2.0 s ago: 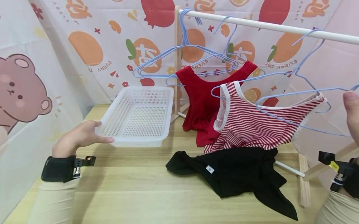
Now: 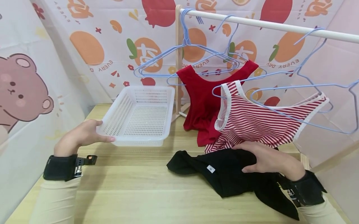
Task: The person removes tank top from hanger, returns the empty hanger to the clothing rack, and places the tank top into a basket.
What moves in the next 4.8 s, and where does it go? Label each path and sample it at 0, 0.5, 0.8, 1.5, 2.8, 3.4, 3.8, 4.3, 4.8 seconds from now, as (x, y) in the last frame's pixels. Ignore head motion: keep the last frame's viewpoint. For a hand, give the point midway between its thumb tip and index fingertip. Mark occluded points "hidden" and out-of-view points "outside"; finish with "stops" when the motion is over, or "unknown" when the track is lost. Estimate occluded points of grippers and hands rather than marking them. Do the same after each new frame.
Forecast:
black tank top: (236, 172) (236, 174) (236, 174) (236, 174) (215, 162) (198, 140) (190, 130) (178, 115) (159, 99)
right hand: (228, 161) (228, 171) (229, 169) (232, 163) (214, 143) (199, 118) (191, 105) (177, 85) (158, 68)

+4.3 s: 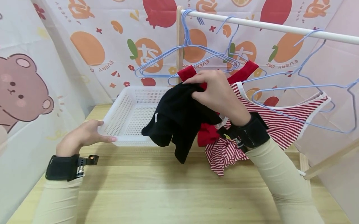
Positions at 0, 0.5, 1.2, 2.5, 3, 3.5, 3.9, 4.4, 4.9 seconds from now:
black tank top: (179, 115) (160, 99) (145, 96) (142, 93) (142, 99) (145, 104) (147, 105) (147, 111) (147, 111)
right hand: (178, 86) (160, 68) (146, 66) (138, 69) (138, 78) (141, 84) (140, 88) (141, 92) (144, 99)

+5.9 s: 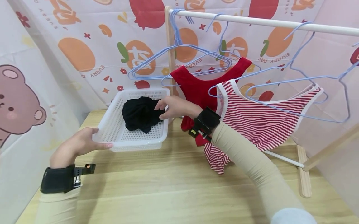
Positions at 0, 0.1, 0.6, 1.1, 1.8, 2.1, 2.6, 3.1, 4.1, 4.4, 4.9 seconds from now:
right hand: (148, 114) (149, 116) (157, 130) (174, 123) (200, 106) (207, 99) (239, 84) (287, 70) (283, 58) (284, 56) (285, 51)

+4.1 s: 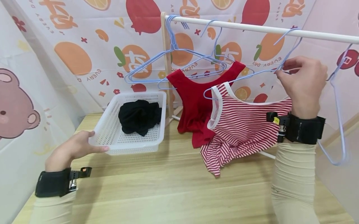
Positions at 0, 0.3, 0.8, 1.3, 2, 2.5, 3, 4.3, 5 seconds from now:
red and white striped tank top: (244, 128) (244, 127) (244, 127) (246, 124) (237, 129) (226, 135) (222, 138) (216, 141) (215, 142)
blue wire hanger: (268, 85) (268, 84) (268, 82) (273, 75) (257, 88) (236, 101) (230, 113) (220, 127) (220, 127)
right hand: (274, 62) (275, 59) (275, 55) (281, 45) (259, 61) (235, 75) (227, 88) (219, 107) (220, 106)

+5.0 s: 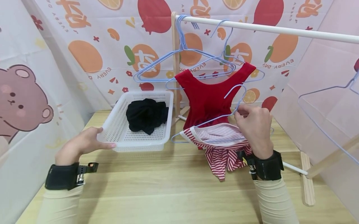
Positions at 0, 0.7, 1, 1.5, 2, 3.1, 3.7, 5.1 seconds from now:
blue wire hanger: (228, 129) (227, 129) (227, 130) (225, 132) (223, 133) (234, 128) (240, 126) (222, 130)
left hand: (97, 138) (120, 129) (144, 131) (174, 135) (183, 138) (175, 135) (172, 135) (173, 138)
right hand: (228, 108) (226, 109) (226, 109) (222, 113) (219, 114) (235, 108) (241, 107) (229, 110)

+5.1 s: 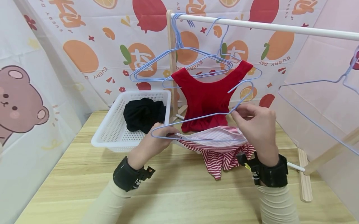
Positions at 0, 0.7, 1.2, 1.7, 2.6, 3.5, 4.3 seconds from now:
red and white striped tank top: (221, 145) (219, 146) (219, 146) (219, 147) (217, 148) (216, 151) (216, 151)
blue wire hanger: (219, 128) (209, 130) (209, 125) (220, 123) (228, 122) stops
left hand: (170, 137) (172, 141) (172, 142) (168, 142) (166, 148) (161, 146) (113, 137)
right hand: (225, 109) (217, 110) (226, 105) (233, 102) (239, 101) stops

